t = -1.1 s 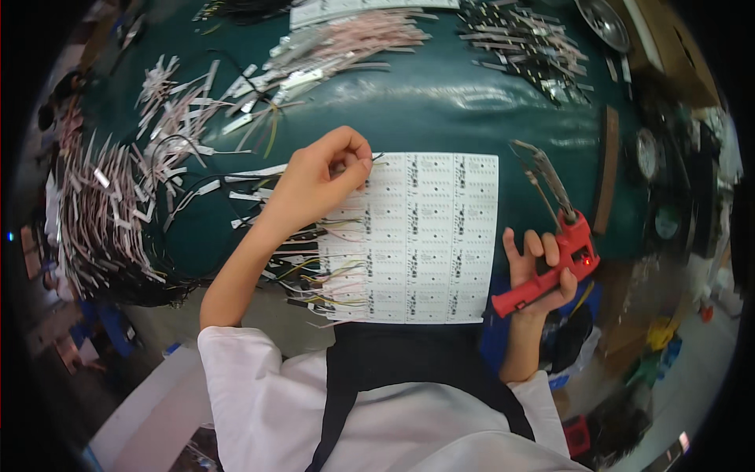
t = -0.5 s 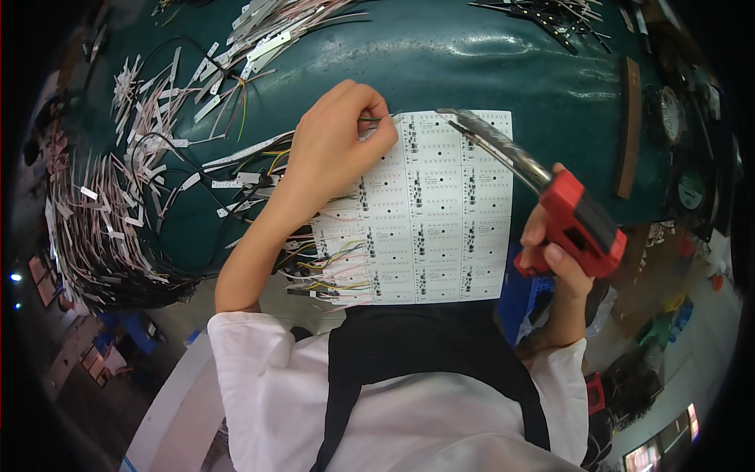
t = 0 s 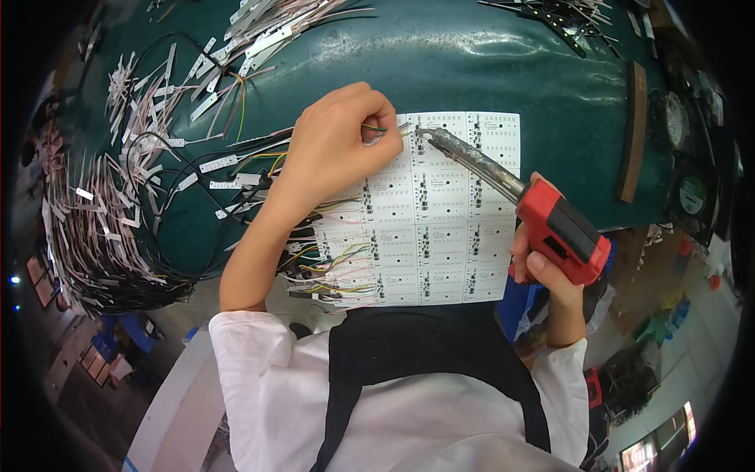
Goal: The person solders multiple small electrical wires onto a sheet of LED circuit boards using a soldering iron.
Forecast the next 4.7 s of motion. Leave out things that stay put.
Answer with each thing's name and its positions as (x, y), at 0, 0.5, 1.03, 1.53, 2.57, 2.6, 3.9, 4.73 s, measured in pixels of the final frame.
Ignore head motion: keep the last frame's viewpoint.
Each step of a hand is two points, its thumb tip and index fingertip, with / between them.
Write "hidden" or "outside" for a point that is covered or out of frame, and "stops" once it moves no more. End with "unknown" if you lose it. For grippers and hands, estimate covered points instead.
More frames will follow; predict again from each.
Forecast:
red soldering gun: (540, 209) (534, 206) (554, 214) (532, 218) (587, 203) (588, 198) (534, 209) (598, 214)
black cable with colored leads: (276, 142) (274, 144) (273, 145) (277, 143) (291, 133) stops
left hand: (391, 130)/(383, 126) (392, 132)/(383, 126) (389, 131)/(384, 124) (394, 142)/(385, 138) (407, 133)/(396, 129) (408, 133)/(396, 127) (393, 146)/(390, 142) (393, 140)/(391, 136)
right hand: (530, 256)/(528, 179) (526, 256)/(521, 182) (540, 262)/(543, 179) (524, 266)/(522, 195) (575, 241)/(570, 169) (578, 235)/(571, 165) (523, 260)/(521, 188) (585, 258)/(581, 169)

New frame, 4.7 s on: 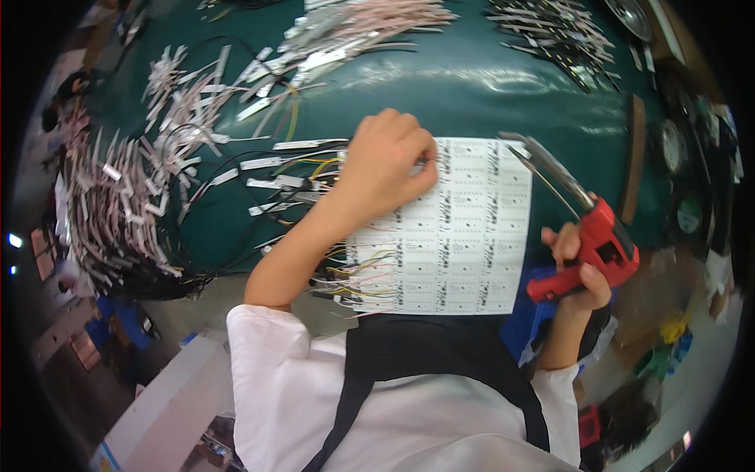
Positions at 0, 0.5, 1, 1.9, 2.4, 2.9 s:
red soldering gun: (599, 230) (603, 207) (601, 205) (552, 297) (509, 298) (502, 299)
black cable with colored leads: (277, 78) (245, 52) (267, 93) (318, 178) (316, 187) (316, 187)
left hand: (425, 161)/(424, 158) (288, 106)/(306, 93) unknown
right hand: (588, 268)/(585, 193) (600, 246)/(586, 185) (596, 242)/(584, 192) (534, 331)/(547, 257) (484, 325)/(502, 272) (480, 324)/(498, 274)

